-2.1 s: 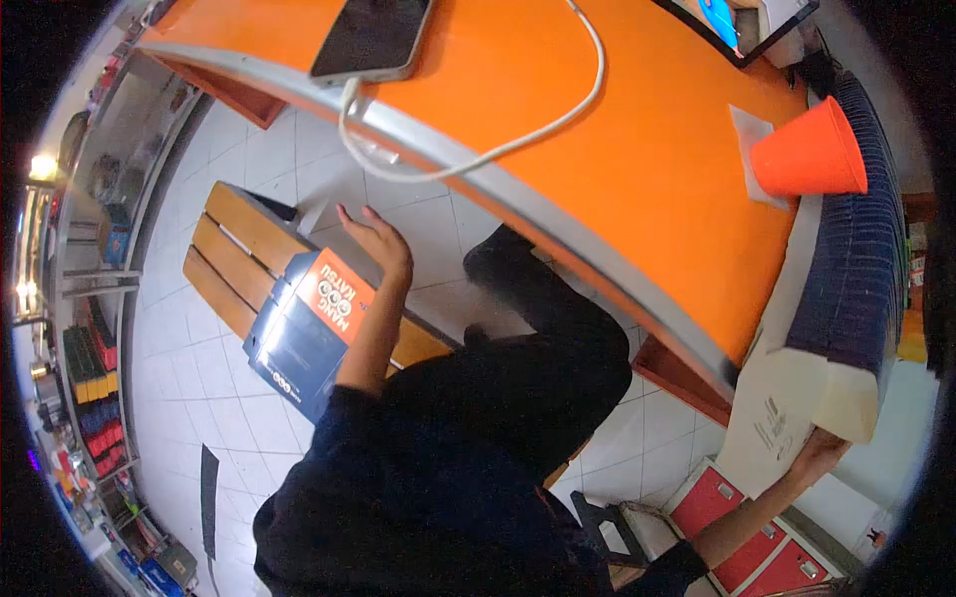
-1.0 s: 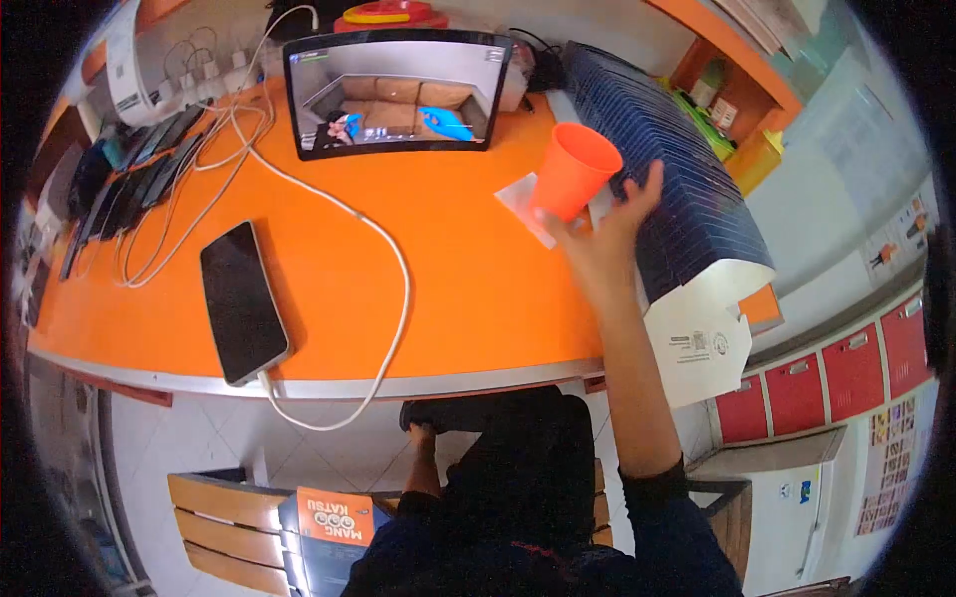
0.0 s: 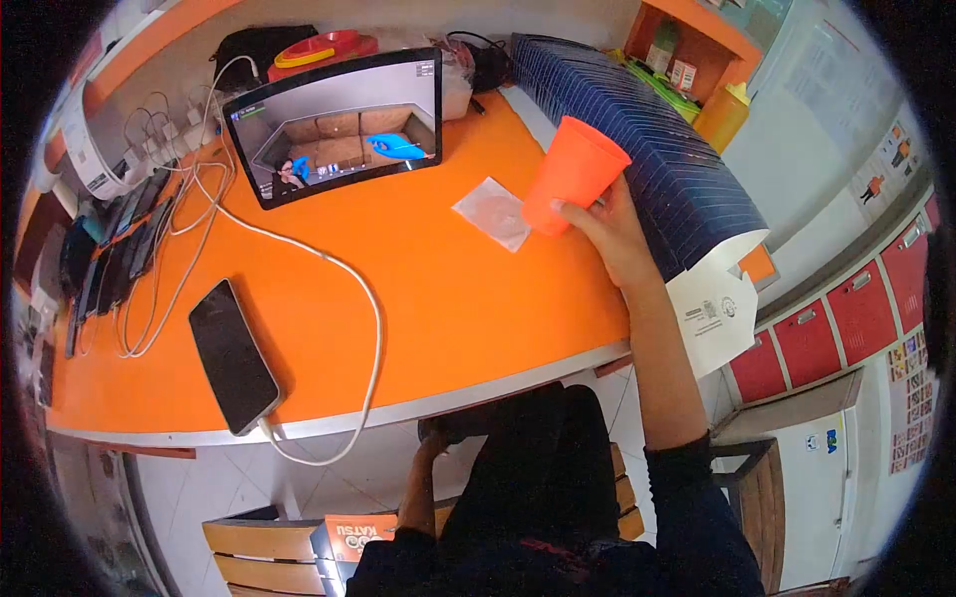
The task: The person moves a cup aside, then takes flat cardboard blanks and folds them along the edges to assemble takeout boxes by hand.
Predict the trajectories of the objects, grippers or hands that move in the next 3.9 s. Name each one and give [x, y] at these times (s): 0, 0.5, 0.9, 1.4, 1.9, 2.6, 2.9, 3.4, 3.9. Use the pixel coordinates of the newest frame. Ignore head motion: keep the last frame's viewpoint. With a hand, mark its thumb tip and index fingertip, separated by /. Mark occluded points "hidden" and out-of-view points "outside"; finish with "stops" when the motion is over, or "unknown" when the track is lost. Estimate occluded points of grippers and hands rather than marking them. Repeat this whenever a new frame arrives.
orange plastic cup: [574, 175] [729, 404] [836, 566] hidden hidden [799, 566] [644, 179] [516, 166] [513, 173]
left hand: [455, 431]/[453, 431] [568, 332]/[548, 285] [575, 244]/[542, 201] [575, 246]/[542, 203] [578, 245]/[545, 206] [585, 228]/[564, 224] [465, 134]/[463, 136] [501, 142]/[472, 115] [551, 170]/[486, 98]
right hand: [552, 207]/[586, 150] [696, 459]/[759, 324] unknown

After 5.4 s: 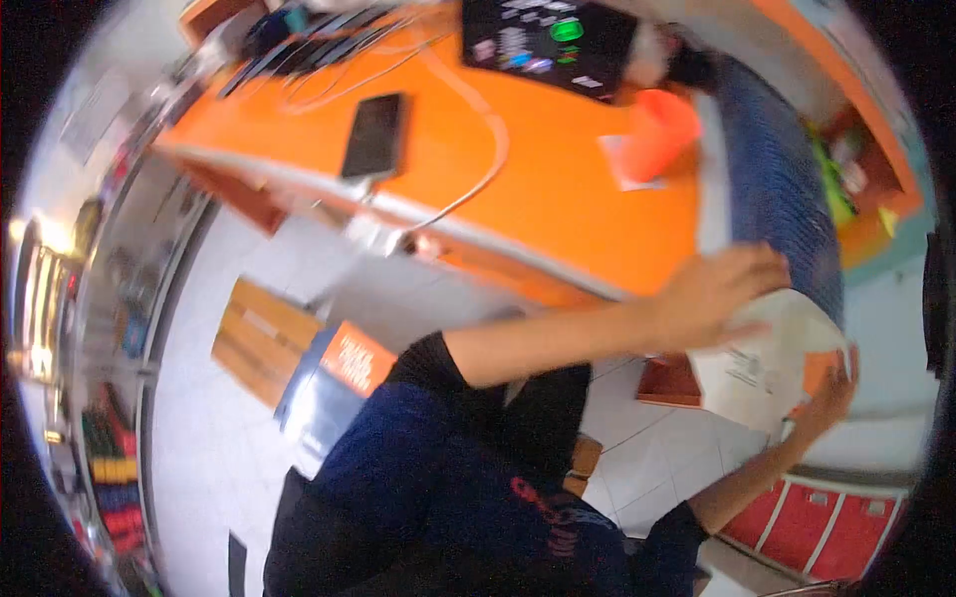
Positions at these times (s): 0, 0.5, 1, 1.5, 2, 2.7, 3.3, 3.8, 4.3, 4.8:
blue and white cardboard takeout box: [332, 391] [331, 401] [334, 397] [341, 399] [337, 396] [509, 407] [503, 419] [496, 443] [486, 455] [494, 435]
flat cardboard box blanks: hidden hidden hidden hidden [332, 394] [512, 404] [502, 417] [493, 439] [483, 452] [494, 427]
left hand: [750, 333]/[770, 290] [399, 410]/[364, 369] [396, 382]/[383, 340] [374, 368]/[381, 345] [283, 381]/[286, 376] [436, 437]/[466, 420] [465, 414]/[444, 396] [482, 367]/[500, 336] [481, 415]/[491, 404] [493, 447]/[512, 424]
right hand: [834, 368]/[846, 350] [592, 397]/[596, 382] [544, 415]/[553, 404] [549, 414]/[557, 406] [518, 407]/[522, 394] [538, 472]/[528, 450] [533, 439]/[542, 431] [559, 405]/[567, 374] [526, 432]/[529, 419] [556, 402]/[550, 377]

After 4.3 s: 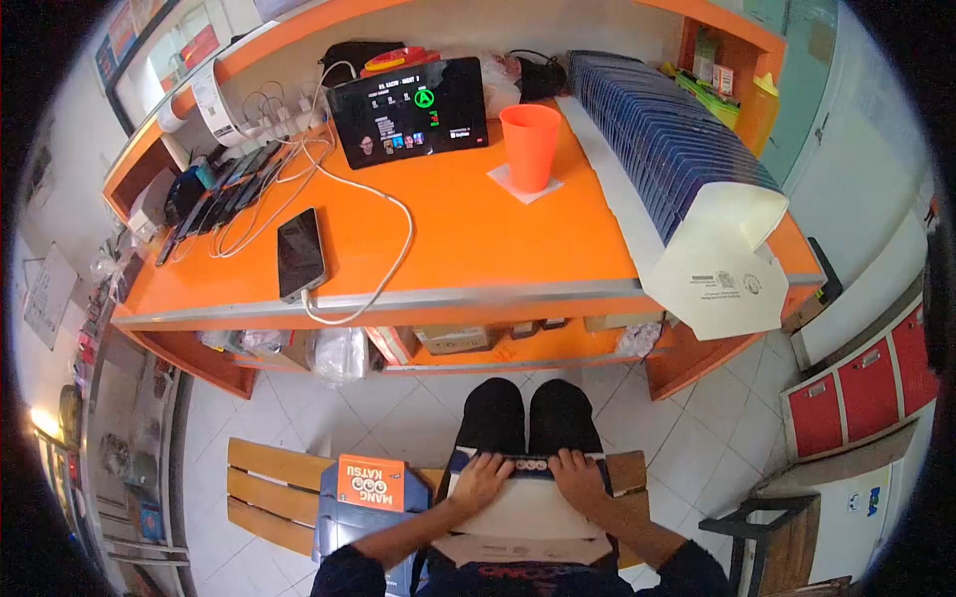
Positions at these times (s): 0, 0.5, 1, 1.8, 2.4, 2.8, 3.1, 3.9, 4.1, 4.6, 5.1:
blue and white cardboard takeout box: [526, 507] [522, 477] [522, 498] [524, 437] [525, 452] [523, 468] [518, 477] [516, 487] [514, 497] [517, 486] [526, 466]
flat cardboard box blanks: [526, 510] [522, 480] [522, 501] [524, 439] [525, 454] [522, 471] [518, 480] [516, 489] [513, 499] [516, 489] [526, 468]
left hand: [505, 476]/[510, 461] [532, 500]/[539, 470] [509, 508]/[520, 487] [509, 508]/[514, 471] [512, 498]/[506, 486] [506, 427]/[512, 400] [502, 440]/[504, 421] [499, 429]/[498, 420] [502, 440]/[499, 423] [543, 522]/[536, 476] [543, 543]/[548, 506]
right hand: [558, 473]/[554, 459] [567, 426]/[550, 407] [557, 532]/[536, 511] [569, 486]/[580, 448] [548, 500]/[550, 490] [584, 416]/[578, 389] [592, 432]/[589, 422] [550, 442]/[546, 427] [550, 474]/[547, 462] [563, 489]/[554, 460] [600, 536]/[592, 514]

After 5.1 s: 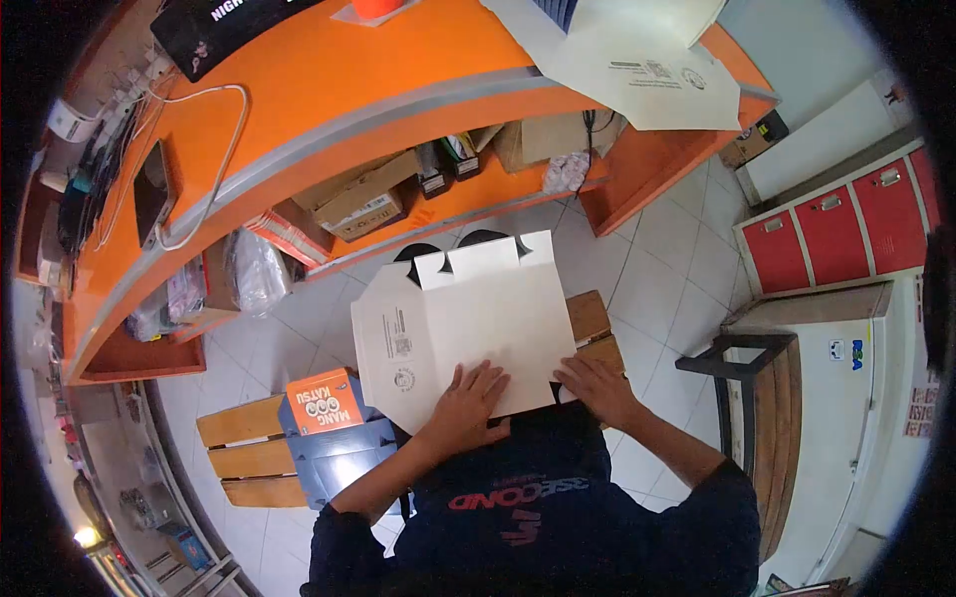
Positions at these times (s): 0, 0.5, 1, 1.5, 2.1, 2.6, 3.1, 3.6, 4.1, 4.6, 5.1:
blue and white cardboard takeout box: [466, 334] [473, 306] [464, 303] [458, 312] [463, 295] [466, 299] [463, 302] [443, 300] [406, 342] [452, 313] [468, 328]
flat cardboard box blanks: [466, 337] [472, 308] [461, 305] [455, 313] [459, 296] [466, 303] [471, 321] [392, 333] stops
left hand: [511, 422]/[503, 376] [422, 375]/[442, 361] [410, 349]/[387, 333] [414, 373]/[380, 338] [479, 393]/[482, 357] [491, 396]/[494, 369] [480, 360]/[477, 358] [506, 422]/[501, 373] [418, 375]/[425, 351] [449, 388]/[456, 366] [435, 367]/[449, 350]
right hand: [574, 398]/[557, 375] [511, 434]/[494, 410] [534, 297]/[555, 270] [537, 347]/[552, 306] [564, 323]/[560, 309] [569, 322]/[562, 316] [540, 384]/[547, 364] [496, 390]/[514, 318] [450, 434]/[423, 358] [490, 338]/[470, 292] [480, 301]/[472, 270]

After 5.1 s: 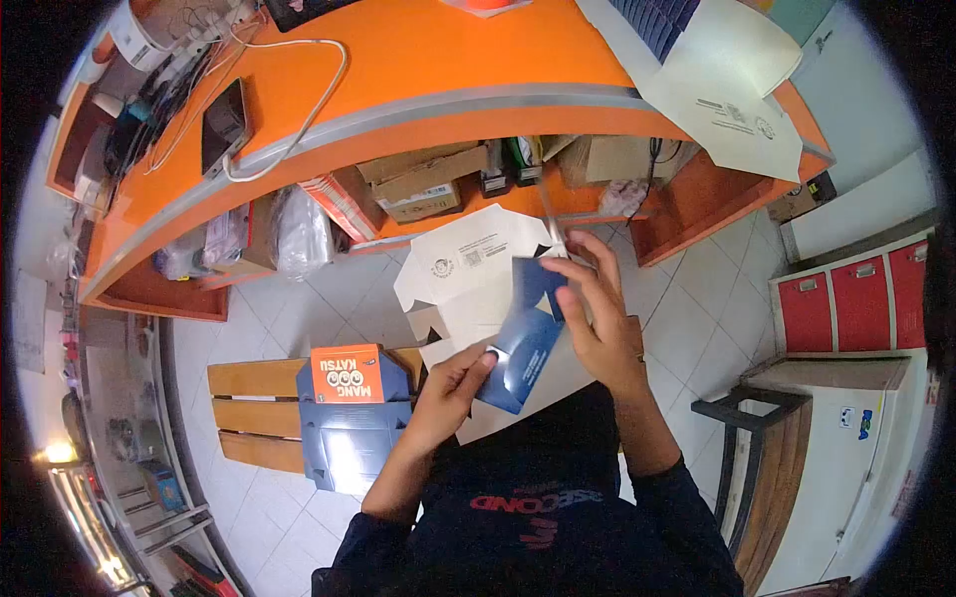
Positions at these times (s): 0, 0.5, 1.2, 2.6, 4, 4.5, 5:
blue and white cardboard takeout box: [530, 321] [522, 327] [567, 300] [501, 309] [500, 310] [616, 200] [770, 124]
left hand: [489, 354]/[502, 340] [511, 361]/[524, 348] [513, 427]/[461, 298] [513, 341]/[515, 338] [490, 310]/[512, 328] [730, 362]/[736, 317] [734, 113]/[698, 60]
right hand: [551, 296]/[549, 265] [534, 324]/[528, 313] [669, 255]/[646, 245] [551, 292]/[563, 278] [538, 377]/[550, 346] [714, 301]/[798, 209] [808, 98]/[818, 78]

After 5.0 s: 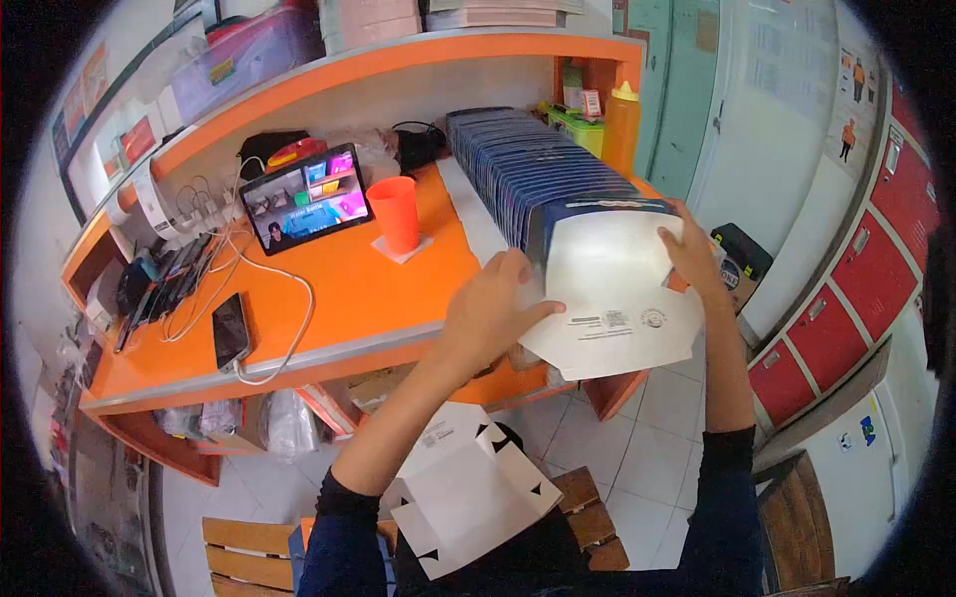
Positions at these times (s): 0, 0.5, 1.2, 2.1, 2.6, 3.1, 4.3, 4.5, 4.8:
blue and white cardboard takeout box: [612, 284] [592, 277] [592, 280] [588, 274] [584, 279] [580, 272] stops
left hand: [555, 305]/[521, 277] [539, 273]/[519, 189] [540, 277]/[524, 198] [537, 299]/[507, 209] [528, 289]/[492, 204] [529, 281]/[497, 202] [439, 411]/[430, 391] [474, 540]/[454, 494] [482, 540]/[464, 487]
right hand: [659, 228]/[667, 201] [643, 240]/[651, 201] [639, 220]/[643, 223] [635, 266]/[634, 245] [628, 267]/[634, 230] [620, 256]/[627, 233] [562, 400]/[571, 372] [532, 473]/[553, 447] [519, 498]/[526, 477]

